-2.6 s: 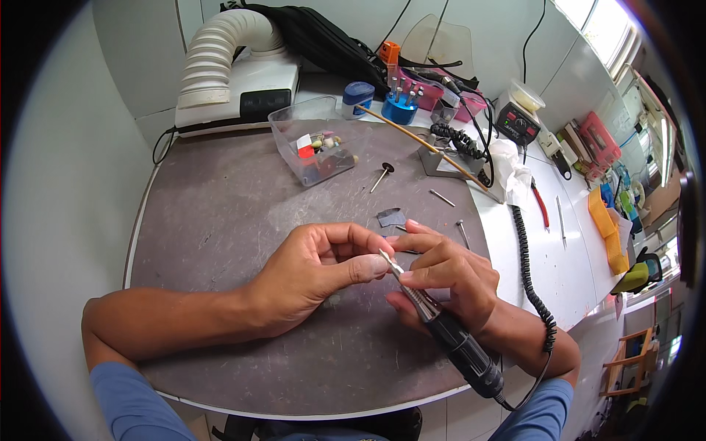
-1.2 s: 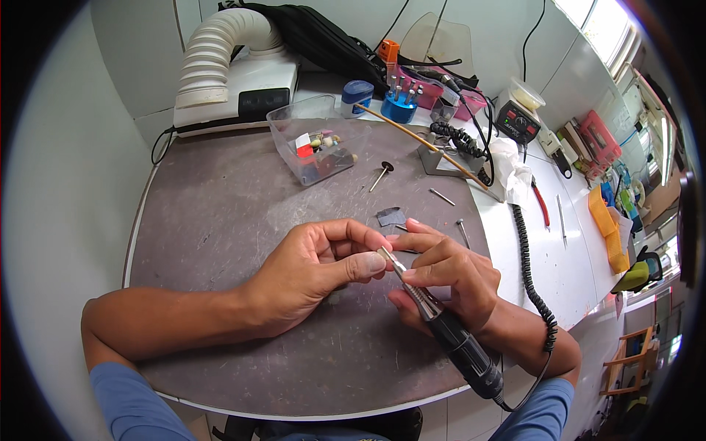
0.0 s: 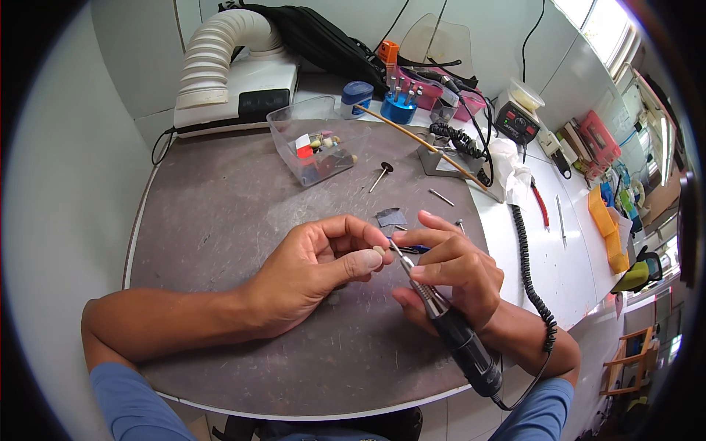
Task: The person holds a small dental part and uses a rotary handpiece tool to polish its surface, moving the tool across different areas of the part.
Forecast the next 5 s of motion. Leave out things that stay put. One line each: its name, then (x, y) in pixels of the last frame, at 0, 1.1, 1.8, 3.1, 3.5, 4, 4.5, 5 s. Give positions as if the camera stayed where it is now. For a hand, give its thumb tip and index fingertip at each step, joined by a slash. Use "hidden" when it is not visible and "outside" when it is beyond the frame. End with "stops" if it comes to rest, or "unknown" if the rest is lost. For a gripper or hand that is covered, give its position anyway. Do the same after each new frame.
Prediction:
black rotary handpiece: (456, 332) (463, 289) (450, 286) (465, 278) (504, 275) (505, 254) (495, 258) (518, 235)
small tooth-colored dental part: (378, 250) (379, 266) (376, 260) (382, 254) (382, 262) (381, 257) (381, 260) (386, 263)
left hand: (379, 259)/(384, 249) (378, 270)/(373, 257) (372, 264)/(366, 252) (374, 261)/(373, 248) (376, 263)/(383, 252) stops
right hand: (395, 284)/(415, 270) (392, 259)/(396, 246) (387, 261)/(390, 248) (392, 258)/(394, 245) (444, 217)/(411, 227) (443, 216)/(422, 216) (425, 228)/(433, 224) (452, 203)/(452, 201)

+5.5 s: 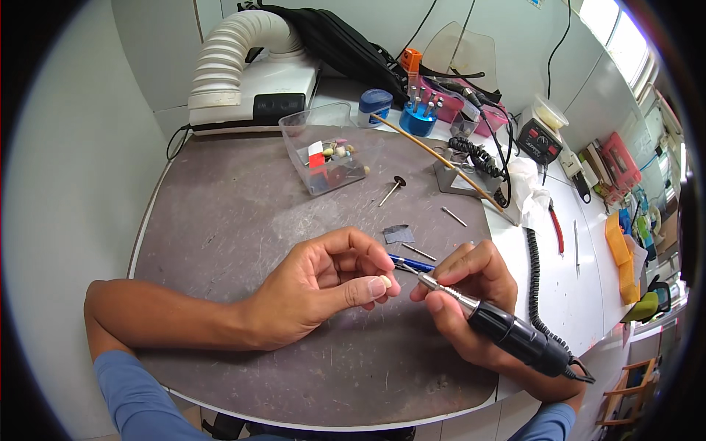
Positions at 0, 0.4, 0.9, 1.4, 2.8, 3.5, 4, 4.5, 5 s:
black rotary handpiece: (500, 329) (478, 360) (474, 364) (470, 366) (459, 368) stops
left hand: (380, 286)/(384, 271) (384, 285)/(391, 272) (382, 286)/(387, 274) (382, 289)/(387, 279) (386, 293)/(396, 288) stops
right hand: (422, 299)/(443, 273) (409, 319)/(439, 302) (408, 329)/(437, 304) (405, 328)/(434, 307) (394, 327)/(422, 312) (395, 329)/(423, 314) (399, 329)/(429, 310) stops

